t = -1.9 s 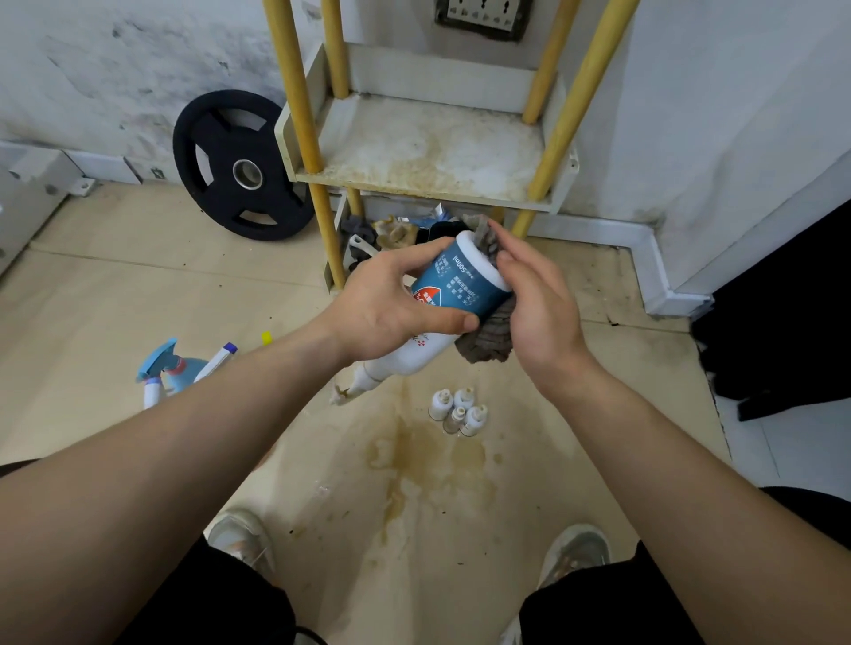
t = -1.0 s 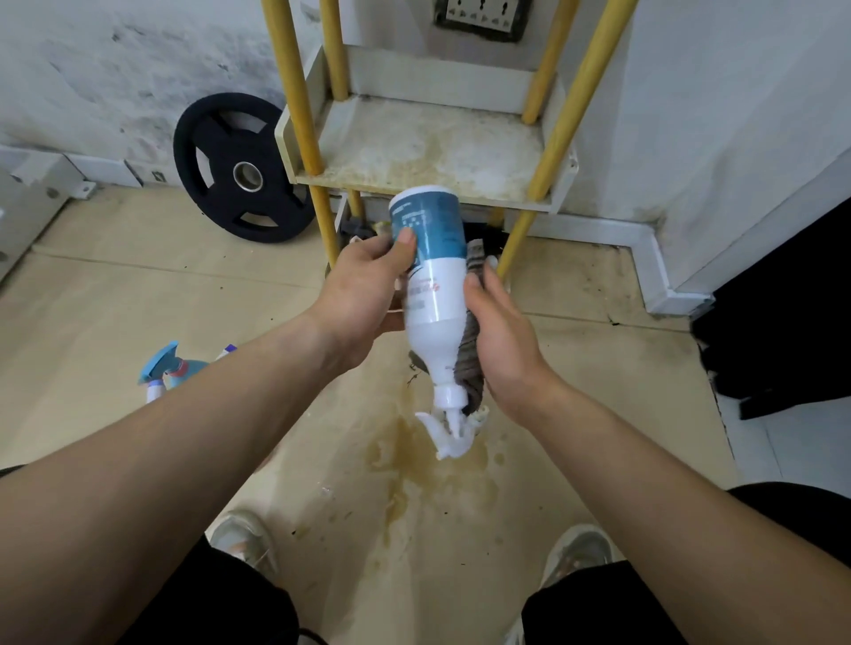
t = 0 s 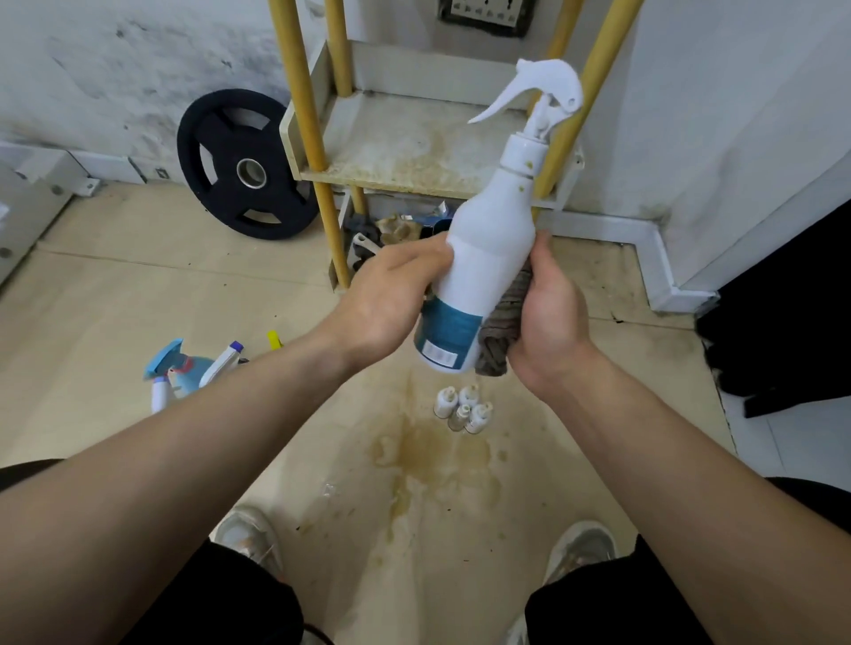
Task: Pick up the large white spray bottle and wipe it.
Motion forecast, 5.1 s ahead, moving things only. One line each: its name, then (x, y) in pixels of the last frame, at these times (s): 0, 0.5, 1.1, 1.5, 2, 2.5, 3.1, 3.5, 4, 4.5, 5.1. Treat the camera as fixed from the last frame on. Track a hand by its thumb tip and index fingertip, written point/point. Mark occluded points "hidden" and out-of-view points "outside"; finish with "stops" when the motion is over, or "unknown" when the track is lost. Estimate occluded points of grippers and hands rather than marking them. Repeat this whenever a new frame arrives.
large white spray bottle with teal label: (481, 259) (483, 265) (492, 291) (470, 274) (475, 271) (484, 251) (485, 246) (408, 237) (290, 369) (287, 411) (281, 411)
gray cleaning cloth: (504, 319) (522, 266) (559, 224) (520, 272) (523, 266) (520, 297) (528, 254) (450, 367) (354, 460) (350, 474) (353, 476)
left hand: (450, 243)/(485, 260) (470, 270)/(484, 278) (487, 277)/(510, 284) (462, 256)/(484, 275) (479, 265)/(487, 262) (459, 257)/(473, 258) (498, 270)/(491, 228) (430, 246)/(382, 224) (325, 370)/(276, 349) (317, 415)/(276, 406) (307, 415)/(265, 402)
right hand: (530, 231)/(478, 245) (531, 217)/(512, 204) (567, 206)/(576, 187) (537, 231)/(523, 216) (529, 235)/(529, 228) (512, 263)/(506, 245) (545, 217)/(542, 187) (470, 299)/(460, 285) (345, 389)/(303, 370) (343, 433)/(326, 408) (356, 441)/(331, 424)

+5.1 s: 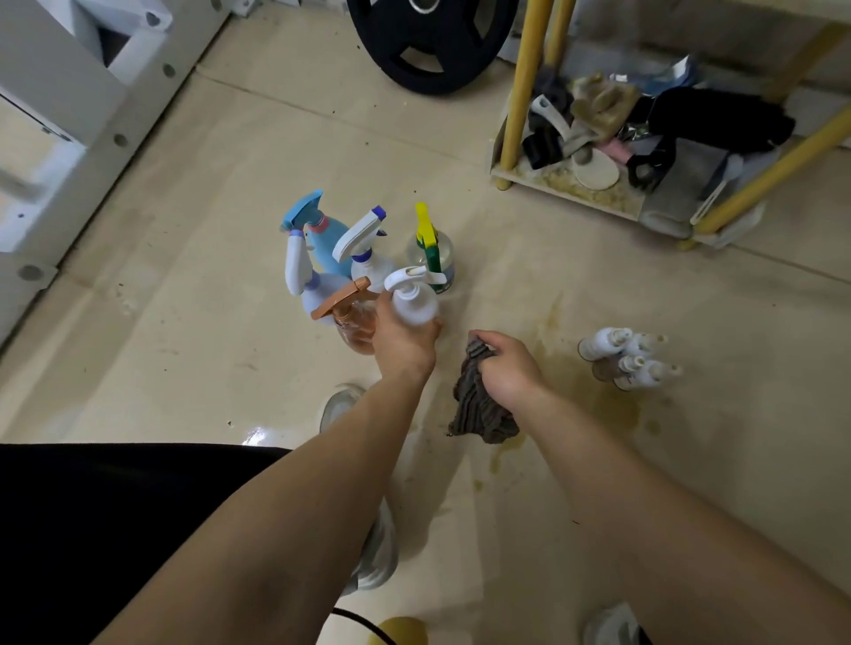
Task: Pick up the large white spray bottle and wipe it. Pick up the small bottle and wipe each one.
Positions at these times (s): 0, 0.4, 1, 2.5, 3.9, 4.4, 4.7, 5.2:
large white spray bottle with teal label: (415, 303) (451, 336) stops
gray cleaning cloth: (479, 399) (517, 404) (661, 450) (640, 432) outside outside outside outside
small white spray bottle: (602, 343) (602, 343) (602, 343) (617, 308) outside outside outside outside
left hand: (441, 315)/(397, 287) (456, 353)/(427, 340) (650, 420)/(659, 427) (623, 328)/(629, 294) outside outside outside outside
right hand: (492, 361)/(465, 332) (516, 354)/(517, 336) (652, 456)/(672, 413) (648, 431)/(642, 400) outside outside outside outside

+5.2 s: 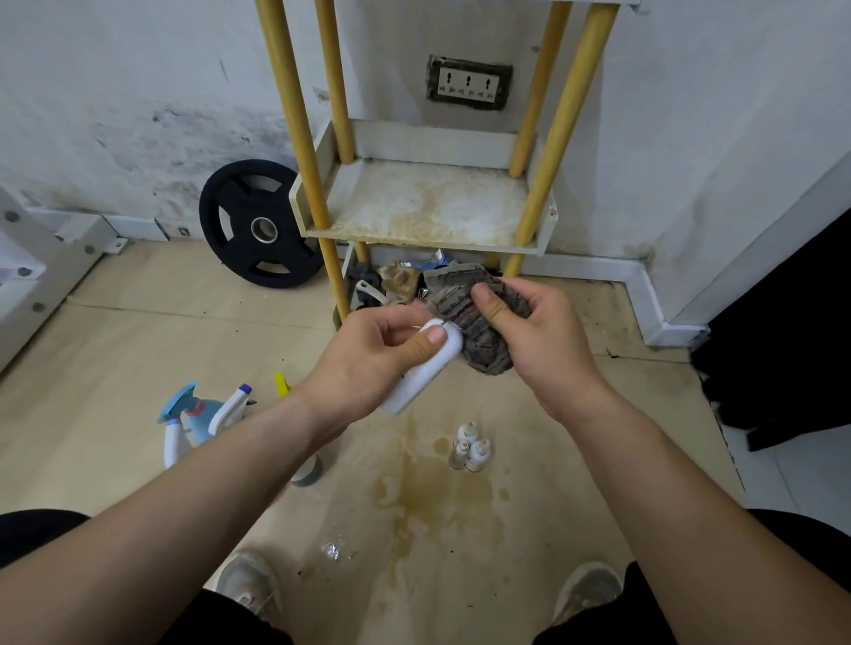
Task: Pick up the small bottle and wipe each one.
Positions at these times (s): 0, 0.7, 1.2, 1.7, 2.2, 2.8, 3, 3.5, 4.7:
gray cleaning cloth: (472, 313) (511, 287) (486, 309) (473, 311) (448, 317) (457, 311) (457, 315) (458, 313) (470, 312)
small white spray bottle: (422, 366) (426, 343) (430, 329) (446, 327) (433, 343) (439, 340) (439, 341) (440, 339) (449, 342)
left hand: (443, 328)/(440, 351) (434, 314)/(449, 310) (420, 303)/(435, 301) (430, 329)/(435, 300) (434, 336)/(426, 308) (430, 329)/(436, 319) (428, 329)/(429, 322) (435, 330)/(434, 320) (438, 333)/(443, 326)
right hand: (473, 287)/(464, 293) (529, 267)/(498, 262) (506, 284)/(496, 264) (475, 310)/(447, 293) (452, 321)/(440, 291) (462, 318)/(445, 282) (464, 316)/(446, 290) (464, 313)/(445, 288) (472, 313)/(452, 299)

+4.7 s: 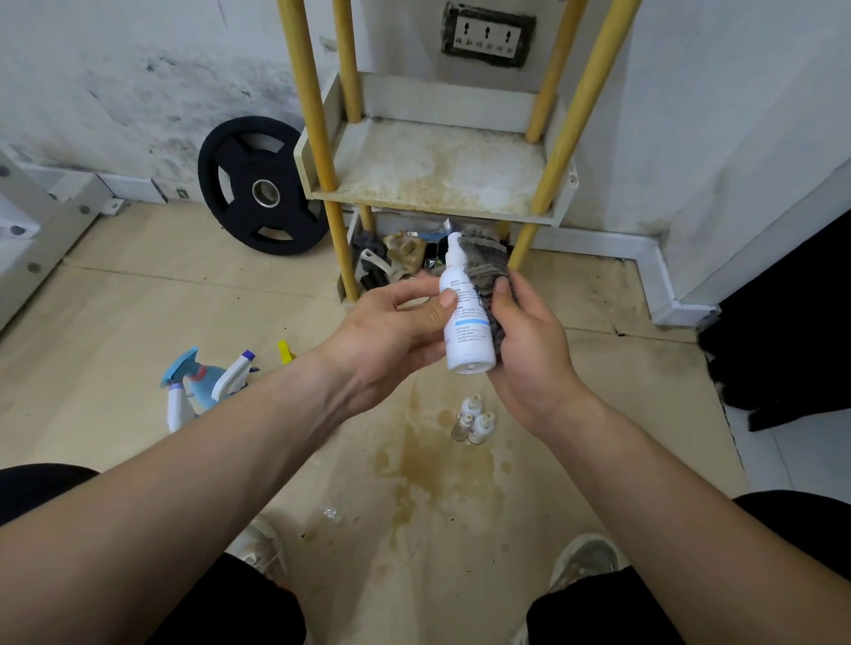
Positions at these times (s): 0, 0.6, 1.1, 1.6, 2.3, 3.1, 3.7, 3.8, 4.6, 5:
gray cleaning cloth: (487, 279) (439, 305) (492, 317) (469, 312) (473, 319) (488, 343) (488, 314) (493, 313) (487, 309) (495, 313)
small white spray bottle: (464, 310) (404, 254) (471, 322) (453, 311) (420, 265) (439, 288) (430, 297) (435, 296) (426, 298) (434, 307)
left hand: (453, 300)/(457, 294) (416, 261)/(421, 258) (465, 307)/(472, 294) (441, 291)/(458, 290) (428, 266)/(443, 273) (441, 331)/(446, 261) (452, 324)/(433, 281) (454, 320)/(438, 282) (453, 322)/(441, 282) (454, 334)/(447, 292)
right hand: (490, 281)/(468, 266) (452, 312)/(441, 268) (500, 271)/(478, 260) (464, 284)/(454, 271) (454, 307)/(448, 271) (467, 297)/(447, 312) (481, 286)/(459, 278) (490, 282)/(461, 281) (479, 302)/(464, 265) (483, 287)/(469, 277)

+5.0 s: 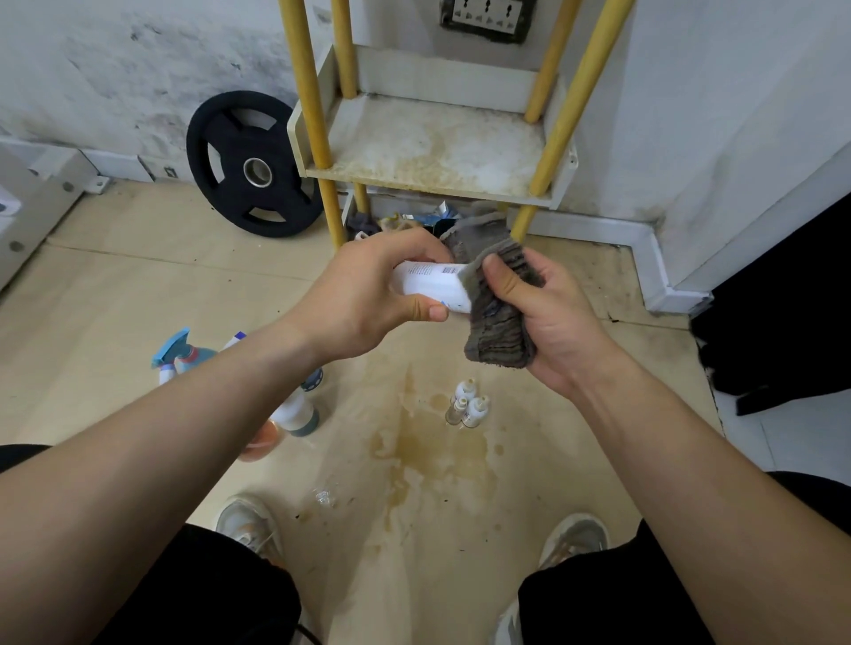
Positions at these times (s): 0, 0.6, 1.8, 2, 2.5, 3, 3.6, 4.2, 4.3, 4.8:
gray cleaning cloth: (495, 290) (490, 297) (423, 356) (407, 398) (408, 418) (411, 399) (441, 400) (536, 460) (534, 463) (516, 467)
small white spray bottle: (432, 285) (434, 281) (358, 335) (338, 352) (352, 365) (358, 364) stops
left hand: (453, 312)/(446, 269) (441, 281)/(451, 279) (355, 306)/(337, 301) (342, 329)/(326, 321) (342, 354)/(341, 349) (341, 353)/(343, 350) (384, 375)/(381, 355) (458, 419)/(444, 394) (463, 414)/(449, 394) (468, 404)/(457, 403)
right hand: (483, 262)/(468, 254) (484, 254)/(471, 253) (397, 343)/(397, 334) (383, 380)/(388, 384) (394, 404)/(393, 409) (401, 383)/(400, 388) (430, 383)/(428, 387) (525, 438)/(526, 433) (522, 443)/(523, 441) (506, 446)/(505, 445)

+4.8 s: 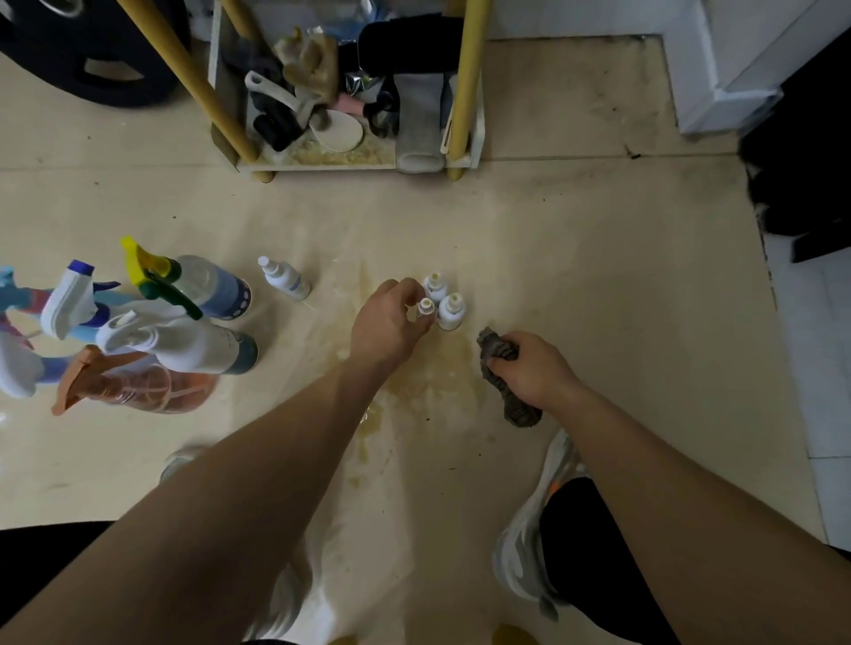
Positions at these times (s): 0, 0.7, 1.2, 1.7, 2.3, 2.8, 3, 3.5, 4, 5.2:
gray cleaning cloth: (505, 378) (440, 243) (205, 92) outside (272, 10) (255, 72) (211, 97) (240, 65) (284, 74) outside
small clear spray bottle with blue label: (425, 313) (370, 257) (234, 263) (230, 96) (223, 46) (287, 110) (280, 173) (302, 187) (283, 149) (286, 86)
left hand: (435, 308)/(421, 308) (362, 266)/(331, 237) (163, 159)/(182, 135) outside outside (147, 5)/outside (191, 35)/outside (187, 72)/(227, 22) (153, 7)/outside (111, 4)/outside
right hand: (490, 355)/(490, 351) (411, 133)/(384, 160) outside outside outside outside outside outside outside outside

